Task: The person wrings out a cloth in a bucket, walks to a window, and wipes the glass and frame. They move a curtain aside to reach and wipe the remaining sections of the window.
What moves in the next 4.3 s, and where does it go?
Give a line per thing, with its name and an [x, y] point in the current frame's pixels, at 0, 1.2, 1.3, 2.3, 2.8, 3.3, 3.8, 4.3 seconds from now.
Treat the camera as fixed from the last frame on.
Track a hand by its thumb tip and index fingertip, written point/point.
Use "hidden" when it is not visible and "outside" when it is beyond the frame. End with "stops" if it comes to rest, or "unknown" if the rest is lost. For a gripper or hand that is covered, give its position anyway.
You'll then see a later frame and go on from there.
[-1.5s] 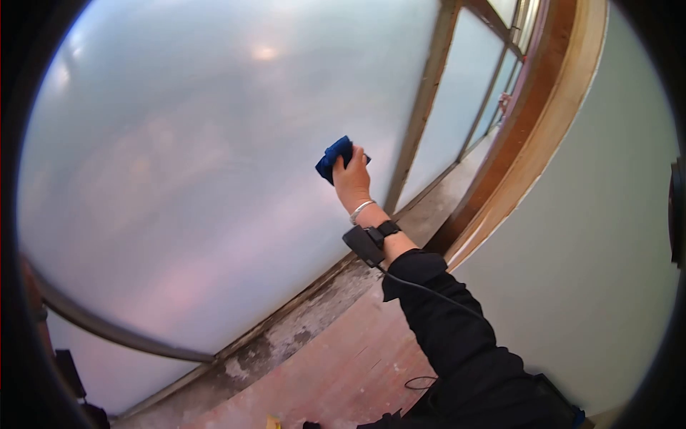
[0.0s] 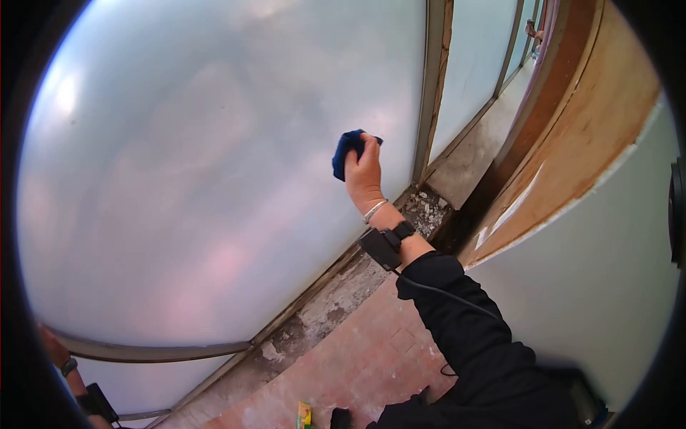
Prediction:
blue cleaning cloth: [352, 151] [406, 171] [408, 160] [389, 139] [407, 117] [330, 199] [325, 172] [219, 128]
right hand: [351, 148]/[361, 136] [412, 164]/[411, 168] [414, 154]/[413, 156] [378, 144]/[395, 133] [404, 109]/[406, 108] [319, 199]/[339, 189] [326, 160]/[335, 153] [215, 143]/[218, 110]

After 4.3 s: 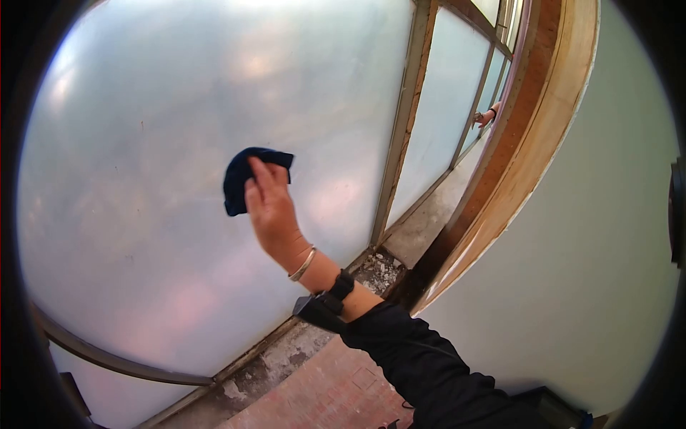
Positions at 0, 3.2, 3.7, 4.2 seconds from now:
blue cleaning cloth: [253, 175] hidden hidden [257, 299]

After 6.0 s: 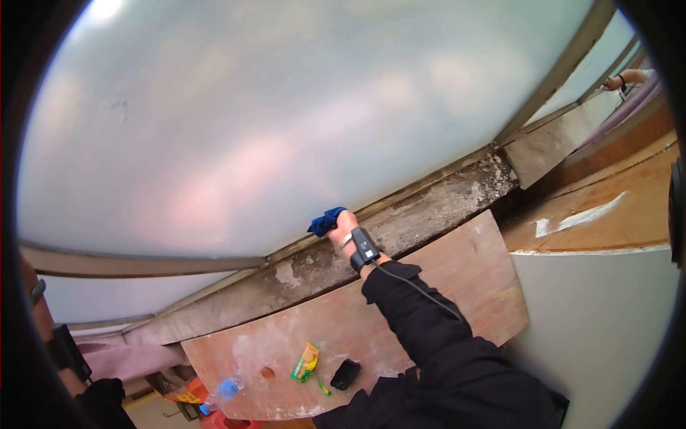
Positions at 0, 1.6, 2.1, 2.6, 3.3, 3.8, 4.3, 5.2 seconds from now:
blue cleaning cloth: [326, 221] [352, 197] hidden hidden hidden hidden hidden [103, 56]
right hand: [330, 209]/[331, 212] [361, 183]/[357, 185] unknown

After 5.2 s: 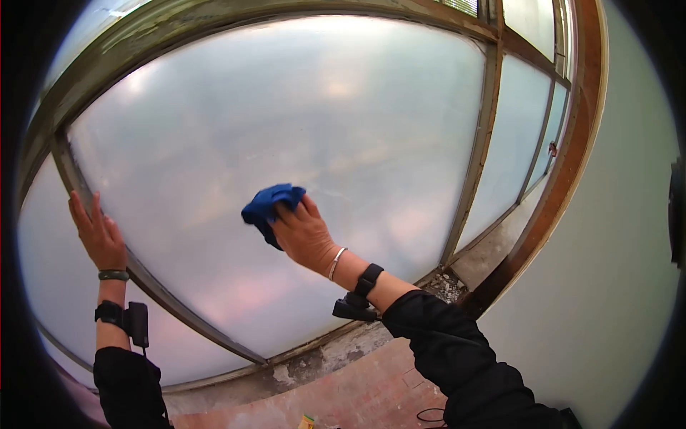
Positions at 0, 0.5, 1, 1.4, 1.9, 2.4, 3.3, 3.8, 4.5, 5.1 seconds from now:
blue cleaning cloth: [271, 209] [422, 79] [473, 137] [438, 221] [408, 237] [336, 188] [65, 169] [145, 283] [228, 345] [252, 347]
left hand: [100, 216]/[93, 187] [97, 215]/[93, 188] [92, 221]/[84, 200] [93, 219]/[85, 198] [103, 215]/[91, 185] [115, 268]/[94, 235] outside outside outside outside
right hand: [278, 230]/[270, 215] [406, 91]/[420, 72] [464, 137]/[473, 128] [438, 216]/[445, 215] [411, 227]/[408, 227] [335, 173]/[341, 159] [62, 190]/[66, 153] [142, 293]/[142, 278] [221, 346]/[226, 339] [241, 341]/[246, 340]

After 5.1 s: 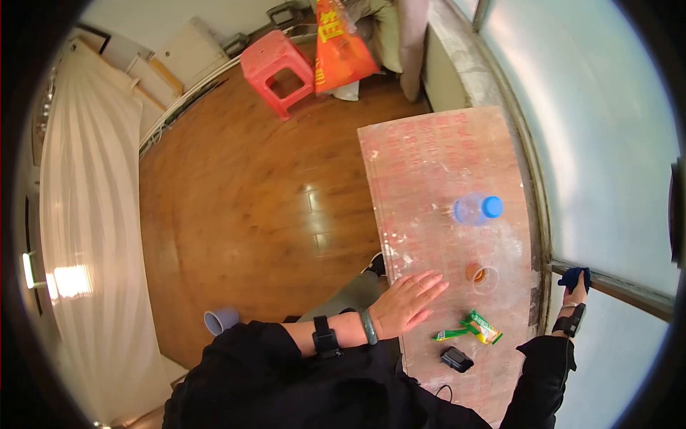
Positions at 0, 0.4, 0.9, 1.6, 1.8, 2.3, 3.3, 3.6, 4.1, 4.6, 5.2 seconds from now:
blue cleaning cloth: [575, 279] [595, 286] [632, 293] [572, 330] [518, 359] [375, 373] [246, 215] [257, 148] [279, 90] [268, 42] [304, 41]
left hand: [426, 310]/[444, 280] [405, 288]/[416, 253] [363, 286]/[368, 254] [278, 327]/[274, 308] [269, 329]/[265, 312] [232, 303]/[231, 287] [195, 260]/[194, 246] [184, 221]/[185, 209] [191, 175]/[194, 163] [200, 100]/[205, 92] [229, 66]/[239, 58]
right hand: [585, 271]/[582, 272] [604, 277]/[601, 278] [641, 283]/[638, 282] [586, 334]/[583, 320] [532, 368]/[530, 352] [382, 389]/[388, 365] [242, 210]/[254, 199] [257, 140]/[268, 132] [282, 78]/[293, 76] [268, 32]/[280, 32] [307, 30]/[319, 36]

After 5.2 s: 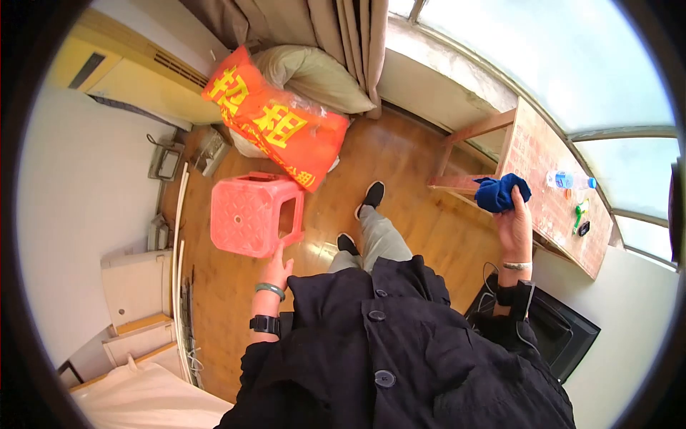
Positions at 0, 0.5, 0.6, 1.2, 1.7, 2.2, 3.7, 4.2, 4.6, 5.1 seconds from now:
blue cleaning cloth: [502, 193] [536, 129] [540, 127] [557, 109] [548, 31] hidden hidden hidden hidden hidden
left hand: [291, 262]/[280, 242] [315, 179]/[305, 159] [325, 169]/[314, 149] [373, 78]/[372, 64] [446, 3]/outside outside unknown
right hand: [518, 188]/[510, 180] [550, 126]/[543, 121] [555, 126]/[548, 121] [568, 111]/[562, 107] [557, 33]/[556, 34] unknown

